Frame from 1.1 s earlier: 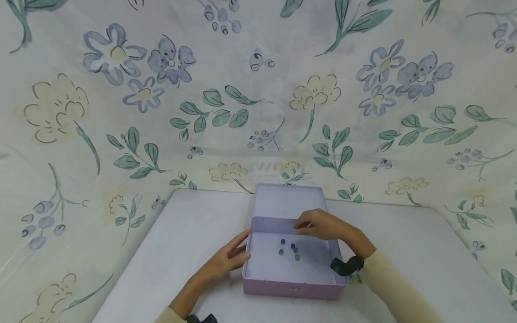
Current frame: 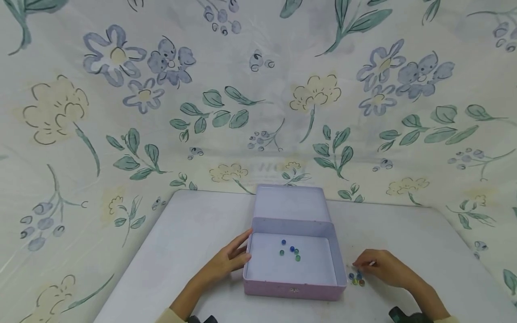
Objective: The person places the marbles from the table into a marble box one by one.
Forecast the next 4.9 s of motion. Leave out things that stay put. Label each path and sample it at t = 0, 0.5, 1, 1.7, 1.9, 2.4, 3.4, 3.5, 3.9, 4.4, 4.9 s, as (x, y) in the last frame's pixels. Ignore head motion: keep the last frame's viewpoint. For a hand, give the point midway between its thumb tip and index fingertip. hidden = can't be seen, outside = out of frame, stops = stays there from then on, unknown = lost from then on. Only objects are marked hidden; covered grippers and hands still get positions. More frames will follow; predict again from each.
blue-green glass marble: (359, 271) (357, 270) (357, 269) (349, 244) (337, 236) (300, 225) (287, 243) (287, 243) (285, 246) (286, 247) (289, 248)
right hand: (342, 267) (341, 270) (342, 269) (334, 245) (323, 237) (287, 227) (274, 245) (273, 245) (273, 246) (272, 247) (276, 236)

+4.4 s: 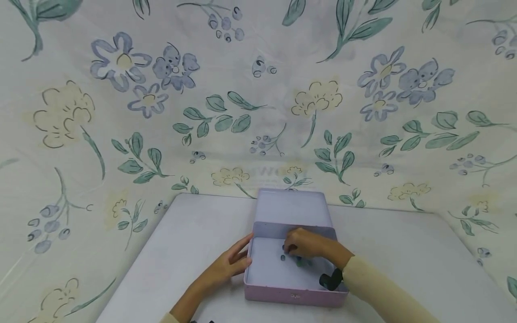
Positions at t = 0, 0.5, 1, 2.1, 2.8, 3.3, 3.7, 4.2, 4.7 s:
teal glass marble: hidden hidden hidden (359, 283) (360, 283) (361, 262) (343, 244) (311, 234) (288, 240)
right hand: (273, 252) (278, 240) (311, 233) (343, 281) (345, 282) (346, 263) (328, 243) (297, 235) (275, 241)

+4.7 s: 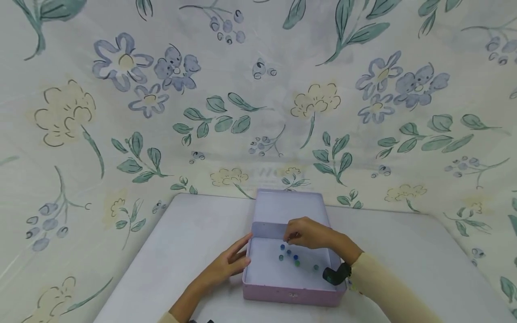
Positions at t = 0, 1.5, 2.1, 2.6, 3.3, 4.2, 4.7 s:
teal glass marble: (287, 240) (288, 249) (292, 251) stops
right hand: (274, 242) (274, 249) (277, 243) (306, 233) (333, 260) (331, 283) (332, 281)

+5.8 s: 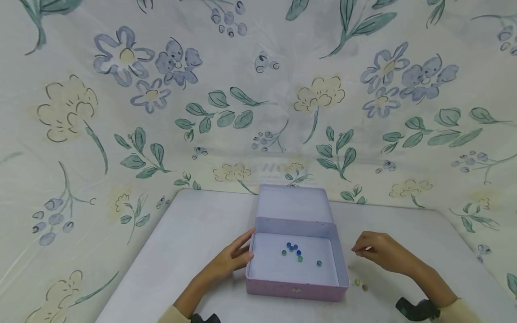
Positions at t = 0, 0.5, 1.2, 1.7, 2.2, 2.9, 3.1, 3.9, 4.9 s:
blue glass marble: (355, 251) (342, 240) (316, 229) (300, 232) (291, 238) (292, 244) (291, 246) (291, 243) (295, 245)
right hand: (340, 252) (331, 242) (303, 233) (286, 235) (278, 239) (277, 244) (276, 246) (277, 243) (312, 237)

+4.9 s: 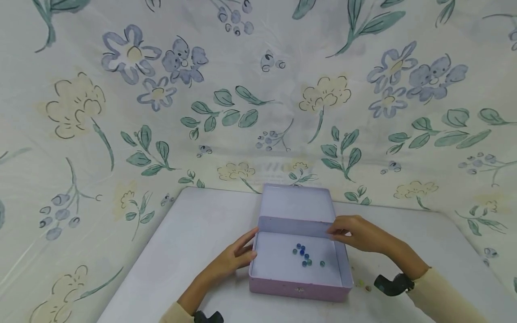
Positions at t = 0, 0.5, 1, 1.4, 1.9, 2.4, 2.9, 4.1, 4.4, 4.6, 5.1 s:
brown glass marble: (368, 288) (368, 288) (368, 288) (368, 288) (368, 287) (366, 288) (366, 287) (361, 260) (349, 247) (340, 244) (316, 233)
right hand: (316, 237) (337, 248) (349, 268) (353, 279) (352, 284) (350, 285) (350, 288) (347, 259) (335, 247) (326, 243) (301, 234)

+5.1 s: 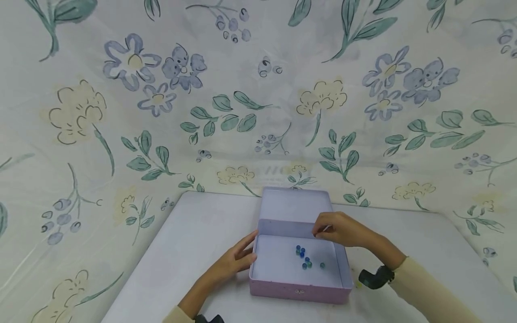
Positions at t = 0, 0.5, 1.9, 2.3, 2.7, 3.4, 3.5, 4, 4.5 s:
brown glass marble: (315, 235) (296, 238) (293, 253) stops
right hand: (301, 236) (283, 239) (279, 252) (279, 254) (278, 251) (298, 238) (304, 238) (329, 248) (340, 264)

